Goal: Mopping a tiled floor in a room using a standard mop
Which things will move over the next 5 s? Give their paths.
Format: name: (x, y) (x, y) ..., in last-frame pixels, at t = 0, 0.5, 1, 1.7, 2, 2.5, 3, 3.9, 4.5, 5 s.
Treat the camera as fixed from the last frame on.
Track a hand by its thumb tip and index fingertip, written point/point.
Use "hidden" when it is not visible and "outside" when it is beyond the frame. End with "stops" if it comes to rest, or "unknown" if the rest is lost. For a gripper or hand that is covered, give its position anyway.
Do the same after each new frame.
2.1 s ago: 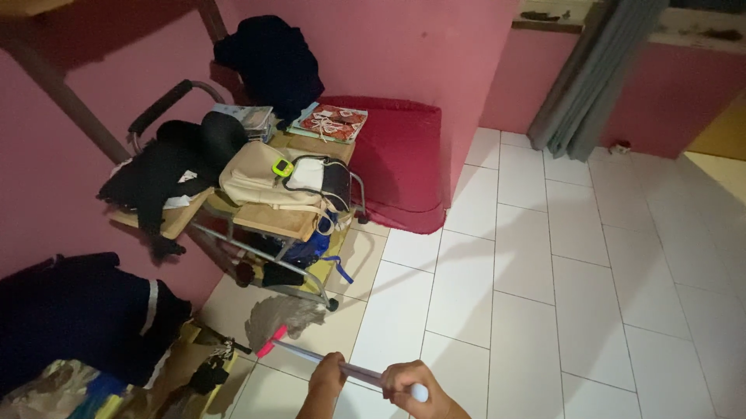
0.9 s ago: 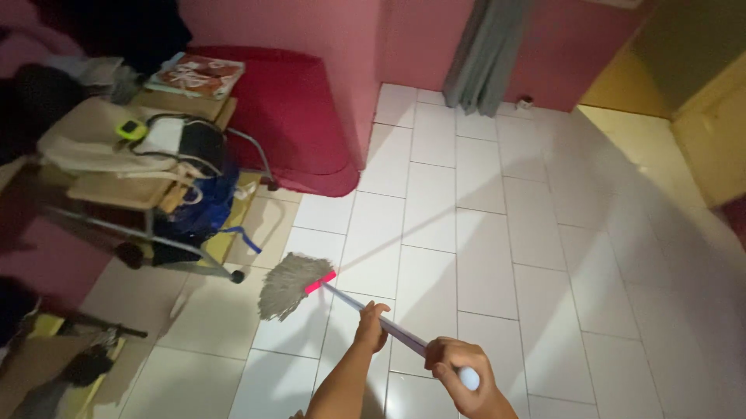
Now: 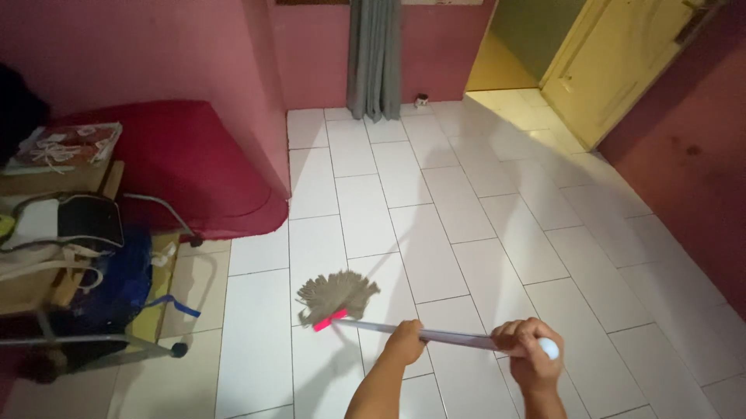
string mop with pink clamp and pale blue handle: (367, 326) (309, 358) (255, 403) outside (312, 397) (418, 373) (485, 356) (515, 365) (576, 391) (595, 356)
left hand: (427, 339)/(422, 333) (365, 350)/(363, 349) (325, 377)/(324, 372) (312, 413)/(311, 392) (362, 397)/(356, 381) (432, 405)/(441, 376) (488, 397)/(488, 370) (535, 405)/(532, 390) outside outside
right hand: (519, 333)/(521, 348) (438, 332)/(437, 350) (382, 353)/(389, 368) outside outside outside outside outside outside outside

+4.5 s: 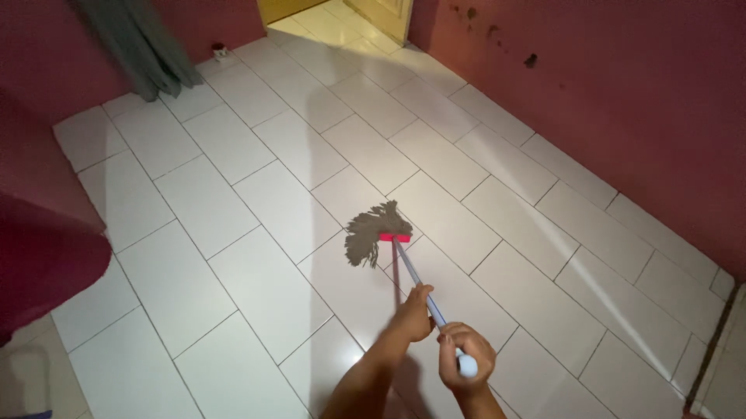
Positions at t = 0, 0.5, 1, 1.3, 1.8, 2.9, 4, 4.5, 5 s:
string mop with pink clamp and pale blue handle: (410, 269) (419, 231) (454, 281) (464, 276) (458, 212) (428, 271) (246, 331) (157, 414) outside
left hand: (433, 320)/(431, 289) (441, 318)/(445, 280) (474, 342)/(482, 301) (460, 338)/(455, 290) (408, 334)/(398, 296) (480, 289)/(480, 291) (324, 306)/(320, 305) (248, 354)/(246, 354) (195, 404)/(194, 403)
right hand: (450, 334)/(447, 350) (447, 286)/(444, 300) (522, 335)/(512, 355) (496, 317)/(485, 327) (463, 253)/(467, 262) (603, 269)/(602, 288) (371, 277)/(373, 282) (254, 327)/(254, 332) (171, 393)/(164, 402)

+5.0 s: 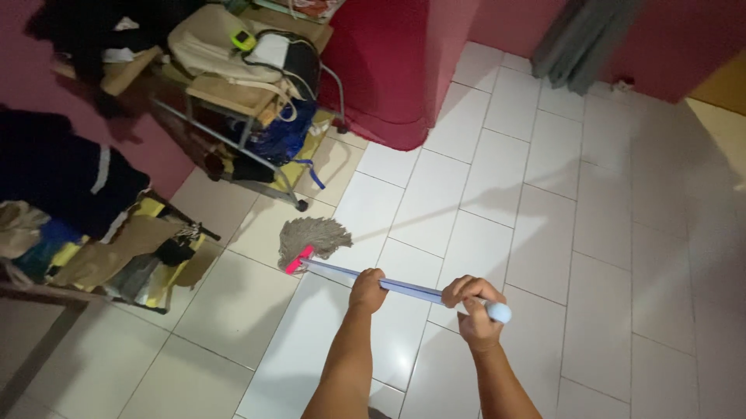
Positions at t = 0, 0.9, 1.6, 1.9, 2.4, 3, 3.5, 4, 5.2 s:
string mop with pink clamp and pale blue handle: (335, 269) (227, 321) (188, 375) (210, 351) (269, 298) (345, 270) (425, 272) (519, 296) (496, 343)
left hand: (386, 284)/(384, 283) (291, 311)/(290, 301) (258, 336)/(251, 332) (278, 309)/(268, 311) (331, 282)/(326, 282) (391, 277)/(391, 276) (452, 297)/(452, 292) (512, 340)/(526, 331) (535, 380)/(535, 376)
right hand: (465, 302)/(459, 302) (335, 286)/(335, 294) (285, 312)/(287, 323) (295, 303)/(307, 309) (367, 300)/(368, 309) (440, 314)/(457, 332) (527, 351)/(532, 378) outside outside

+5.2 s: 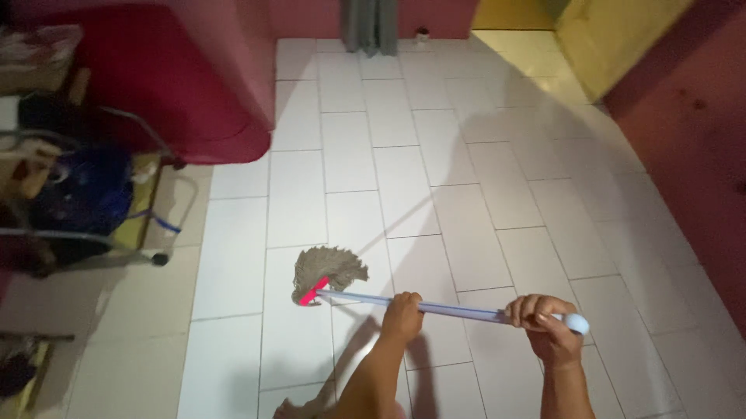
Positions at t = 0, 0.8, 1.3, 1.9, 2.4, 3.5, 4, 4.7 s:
string mop with pink clamp and pale blue handle: (359, 298) (249, 325) (188, 370) (203, 373) (302, 317) (475, 280) (548, 313) (481, 289)
left hand: (420, 310)/(419, 306) (310, 318)/(312, 309) (263, 348)/(260, 337) (277, 335)/(262, 337) (353, 310)/(347, 306) (497, 324)/(498, 302) (550, 358)/(558, 356) (502, 327)/(503, 321)
right hand: (538, 317)/(543, 329) (368, 309)/(379, 316) (296, 327)/(308, 337) (300, 336)/(308, 350) (423, 330)/(421, 339) unknown

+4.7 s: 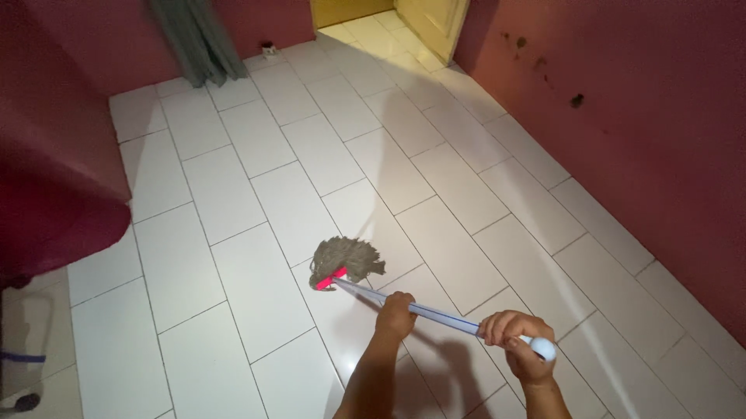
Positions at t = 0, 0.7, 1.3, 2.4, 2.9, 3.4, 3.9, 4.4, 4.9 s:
string mop with pink clamp and pale blue handle: (366, 293) (309, 289) (284, 299) (410, 213) (484, 218) (546, 241) (529, 252) (473, 240) (414, 240)
left hand: (415, 313)/(415, 307) (350, 307)/(353, 299) (338, 307)/(328, 299) (416, 239)/(416, 242) (468, 273)/(481, 253) (521, 292)/(538, 279) (551, 303)/(551, 297) (493, 280)/(497, 278) (443, 277)/(444, 266)
right hand: (506, 341)/(508, 350) (409, 315)/(416, 329) (390, 283)/(397, 295) (477, 254)/(480, 249) (540, 264)/(539, 274) (607, 285)/(588, 292) (720, 304)/(705, 321) (616, 291)/(624, 307) (542, 269)/(534, 281)

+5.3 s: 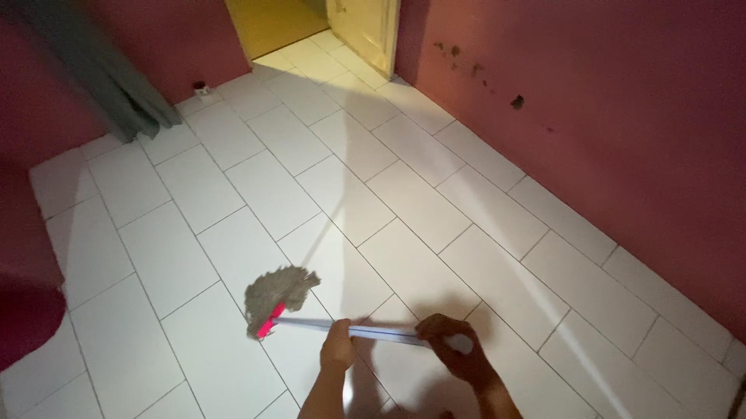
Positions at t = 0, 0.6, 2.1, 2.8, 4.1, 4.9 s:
string mop with pink clamp and pale blue handle: (307, 325) (342, 322) (517, 349) (467, 346) (335, 315) (220, 365)
left hand: (352, 337)/(352, 322) (379, 336)/(361, 319) (516, 377)/(523, 367) (503, 378)/(509, 367) (377, 313)/(377, 305) (273, 335)/(269, 328)
right hand: (426, 333)/(423, 341) (440, 378)/(438, 384) outside outside (441, 316)/(446, 332) (266, 332)/(276, 344)

